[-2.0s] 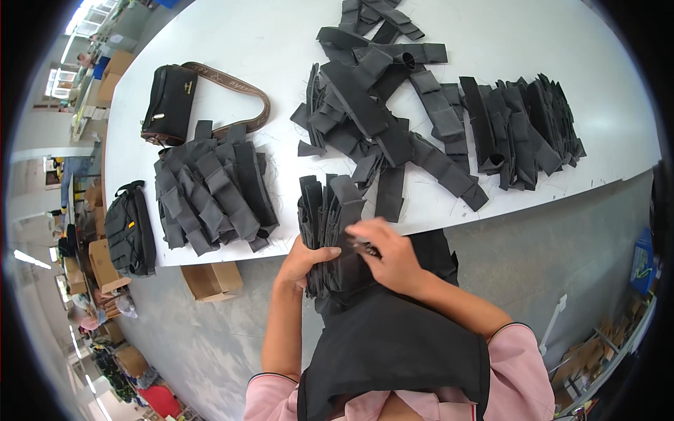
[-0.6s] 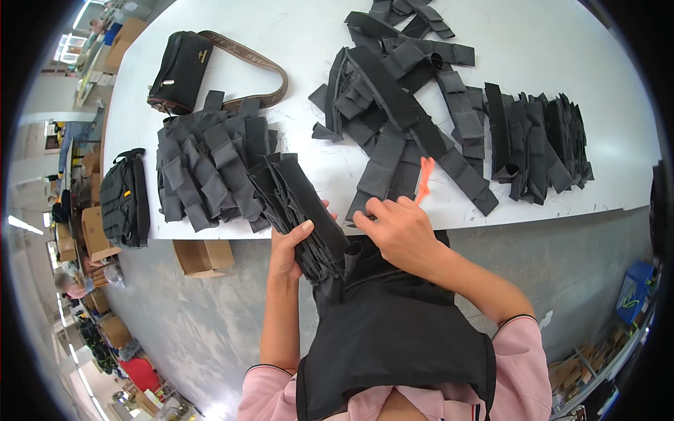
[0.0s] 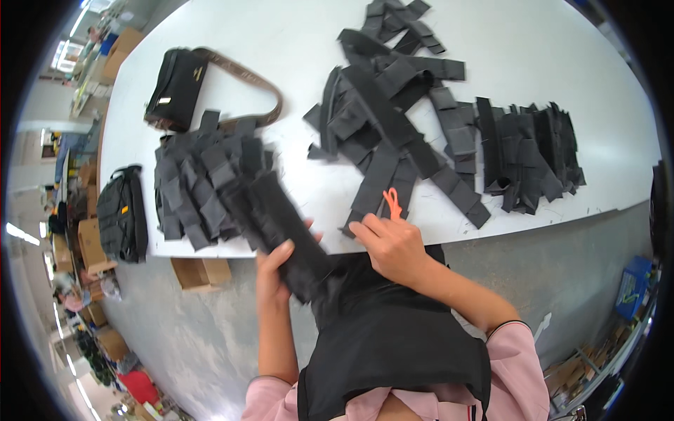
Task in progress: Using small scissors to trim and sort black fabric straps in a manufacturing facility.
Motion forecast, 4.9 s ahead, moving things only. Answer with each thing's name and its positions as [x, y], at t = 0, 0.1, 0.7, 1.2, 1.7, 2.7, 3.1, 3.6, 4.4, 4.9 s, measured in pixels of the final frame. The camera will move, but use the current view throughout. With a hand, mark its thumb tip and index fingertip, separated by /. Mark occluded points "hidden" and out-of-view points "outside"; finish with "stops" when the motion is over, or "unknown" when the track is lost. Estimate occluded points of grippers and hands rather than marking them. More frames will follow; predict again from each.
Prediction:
small thread scissors with orange ribbon: [360, 234] [383, 242] [527, 250] [531, 219] [396, 130] [431, 134] [425, 211] [474, 182] [416, 201] [324, 244]
bundle of black fabric straps: [280, 234] [264, 260] [525, 157] [518, 151] stops
bundle of black fabric straps: hidden hidden hidden hidden hidden [403, 116] [409, 203] [457, 158] [313, 269] [302, 282]
loose heap of black fabric straps: [377, 114] [377, 114] [377, 114] [377, 114] [367, 114] [368, 36] [368, 36] [371, 41] [345, 57] [345, 57]
left hand: [284, 250]/[285, 221] [262, 281]/[275, 231] [537, 159]/[515, 144] [414, 165]/[405, 145] [378, 196]/[356, 160] [314, 133]/[306, 118] [338, 132]/[346, 109] [339, 119]/[356, 95] [318, 259]/[318, 249] [305, 273]/[299, 262]
right hand: [370, 240]/[361, 230] [383, 248]/[383, 234] [522, 237]/[524, 229] [519, 204]/[520, 197] [376, 144]/[403, 111] [404, 140]/[412, 118] [415, 215]/[413, 198] [465, 170]/[455, 165] [399, 200]/[404, 182] [340, 246]/[329, 242]

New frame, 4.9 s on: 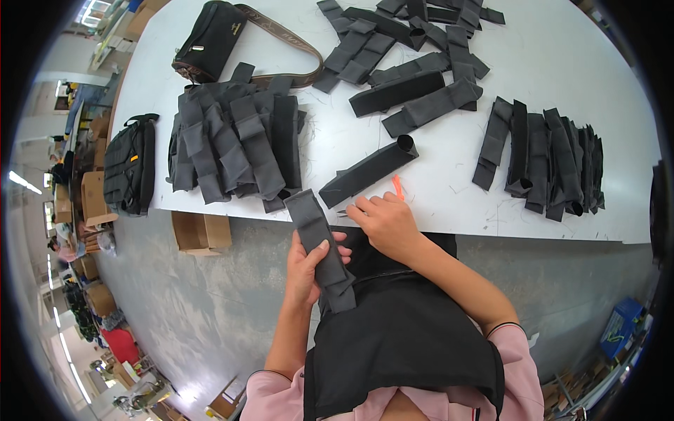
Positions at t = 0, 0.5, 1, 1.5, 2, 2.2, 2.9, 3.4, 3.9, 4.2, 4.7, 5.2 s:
small thread scissors with orange ribbon: [350, 214] [344, 214] [370, 195] [324, 196] [357, 208] [331, 209] [326, 209] [436, 220] [393, 199] [383, 203] [382, 211] [398, 184]
bundle of black fabric straps: [320, 250] [309, 250] [274, 220] [280, 244] [282, 240] [285, 248] [284, 252] [362, 170] [367, 242] [367, 248] [366, 253] [356, 150]
left hand: [326, 241]/[320, 228] [314, 242]/[308, 225] [288, 211]/[288, 191] [295, 238]/[298, 218] [300, 238]/[304, 216] [302, 245]/[306, 224] [303, 250]/[306, 228] [367, 193]/[361, 158] [360, 257]/[380, 228] [360, 262]/[379, 232] [355, 268]/[375, 237] [371, 141]/[356, 131]
right hand: [367, 219]/[356, 212] [359, 222]/[353, 215] [376, 204]/[376, 189] [337, 205]/[331, 192] [364, 215]/[362, 199] [346, 212]/[341, 201] [342, 219]/[336, 206] [424, 223]/[431, 209] [406, 203]/[399, 194] [399, 211]/[398, 209] [402, 218]/[391, 209] [386, 189]/[388, 176]

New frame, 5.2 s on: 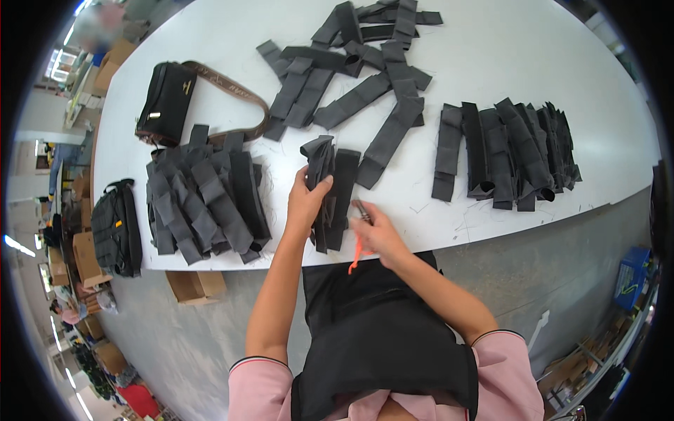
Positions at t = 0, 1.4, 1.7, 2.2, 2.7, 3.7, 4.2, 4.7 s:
small thread scissors with orange ribbon: [364, 214] [365, 175] [385, 260] [364, 233] [333, 241] [333, 254] [377, 244] [382, 232]
bundle of black fabric straps: [319, 189] [324, 180] [331, 241] [317, 262] [304, 269] [293, 276] [289, 243] [335, 238]
black fabric strap: [390, 143] [352, 150] [362, 234] hidden hidden hidden hidden hidden
black fabric strap: [401, 76] [401, 76] [395, 154] [381, 201] [370, 204] [370, 204] [370, 204] [362, 219]
left hand: [331, 179]/[318, 170] [331, 173]/[325, 168] [335, 233]/[341, 227] [312, 257]/[313, 242] [301, 268]/[303, 249] [288, 277]/[292, 254] [309, 247]/[299, 223] [335, 231]/[341, 216]
right hand: [353, 222]/[355, 207] [359, 182]/[373, 168] [371, 267]/[372, 259] [358, 248]/[359, 229] [350, 247]/[342, 244] [347, 259]/[341, 251] [368, 248]/[370, 236] [370, 238]/[371, 236]

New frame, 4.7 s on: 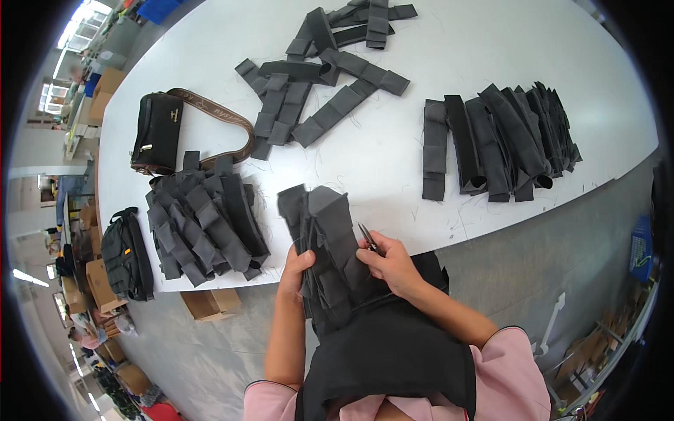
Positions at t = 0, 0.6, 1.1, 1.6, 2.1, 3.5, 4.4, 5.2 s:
small thread scissors with orange ribbon: [371, 241] [391, 224] [442, 247] [417, 172] [473, 185] [555, 219] [513, 214] [414, 136]
bundle of black fabric straps: [324, 253] [357, 226] [458, 142] [393, 106] [373, 119] [492, 149] [494, 137] [494, 137]
loose heap of black fabric straps: [316, 74] [316, 74] [316, 74] [316, 74] [316, 74] [316, 74] [316, 74] [357, 144]
black fabric strap: [434, 149] [434, 149] [434, 149] [432, 133] [438, 180] hidden hidden hidden
left hand: [321, 247]/[329, 229] [371, 246]/[360, 215] [436, 164]/[431, 108] [405, 125]/[389, 89] [386, 135]/[371, 104] [487, 155]/[517, 169] [374, 130]/[366, 100] [346, 226]/[355, 201]
right hand: [359, 249]/[360, 246] [379, 230]/[377, 232] [429, 246]/[419, 242] [415, 184]/[431, 156] [460, 186]/[453, 181] [547, 212]/[538, 206] [503, 203]/[498, 195] [416, 147]/[411, 125]

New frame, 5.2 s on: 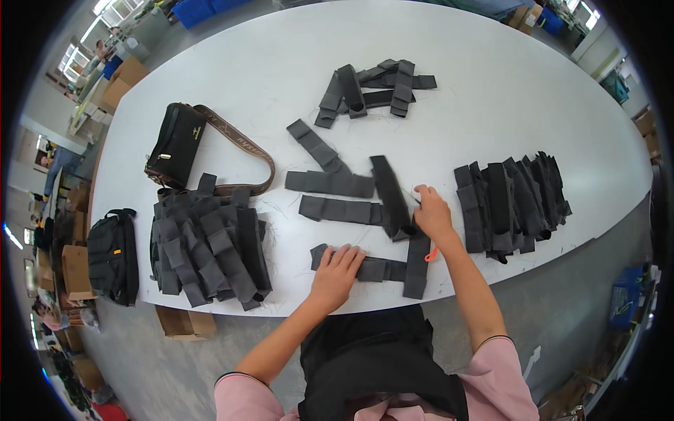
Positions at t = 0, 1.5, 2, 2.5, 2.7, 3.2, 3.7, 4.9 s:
small thread scissors with orange ribbon: [418, 200] hidden hidden hidden [346, 159] [376, 238] [402, 315] [318, 277]
bundle of black fabric straps: hidden hidden hidden [280, 199] [280, 199] [311, 238] [331, 316] [302, 329]
loose heap of black fabric straps: [363, 200] [353, 74] [361, 96] [356, 83] [375, 107] stops
black fabric strap: hidden hidden hidden [297, 155] [287, 171] stops
black fabric strap: hidden hidden hidden [286, 90] [324, 179] stops
black fabric strap: hidden hidden hidden [304, 46] [300, 125] stops
left hand: [348, 274]/[360, 252] [216, 59]/[250, 25] unknown

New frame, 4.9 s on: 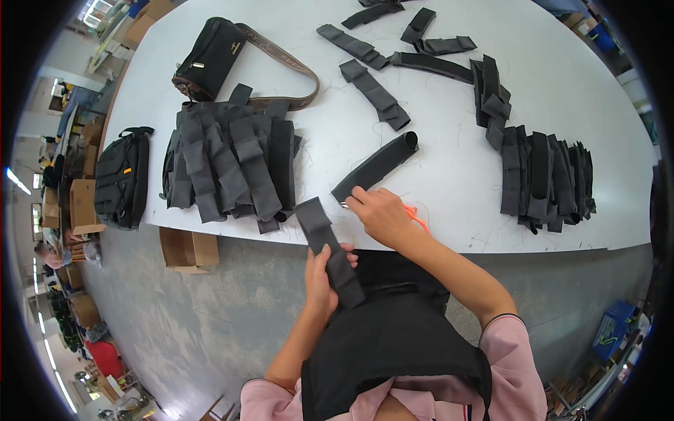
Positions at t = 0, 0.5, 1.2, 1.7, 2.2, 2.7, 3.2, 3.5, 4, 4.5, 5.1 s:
small thread scissors with orange ribbon: [349, 204] [433, 228] [398, 205] [428, 182] [396, 241] [382, 223] [386, 210] [367, 197] [370, 217] [374, 241] [371, 234]
bundle of black fabric straps: [330, 253] [385, 159] [379, 237] [384, 226] [374, 216] [339, 239] [331, 245] [329, 216] [325, 203] [360, 234] [326, 249]
black fabric strap: [374, 95] [374, 95] [374, 95] [374, 95] [384, 214] hidden hidden hidden hidden hidden hidden
black fabric strap: [353, 46] [353, 46] [353, 46] [353, 46] [353, 46] [353, 46] [353, 46] [352, 174] [337, 169] [359, 237] hidden
left hand: [325, 244]/[335, 241] [383, 183]/[375, 154] [370, 256]/[383, 225] [368, 249]/[369, 223] [349, 207]/[367, 204] [324, 236]/[341, 228] [322, 250]/[331, 234] [329, 223]/[328, 209] [326, 201]/[319, 194] [328, 227]/[347, 215] [299, 249]/[318, 236]
right hand: [363, 211]/[355, 204] [425, 232]/[430, 221] [407, 217]/[403, 214] [415, 194]/[424, 179] [382, 251]/[374, 242] [389, 233]/[389, 219] [383, 219]/[386, 205] [362, 204]/[371, 183] [343, 183]/[353, 169] [363, 257]/[357, 248] [377, 241]/[378, 227]

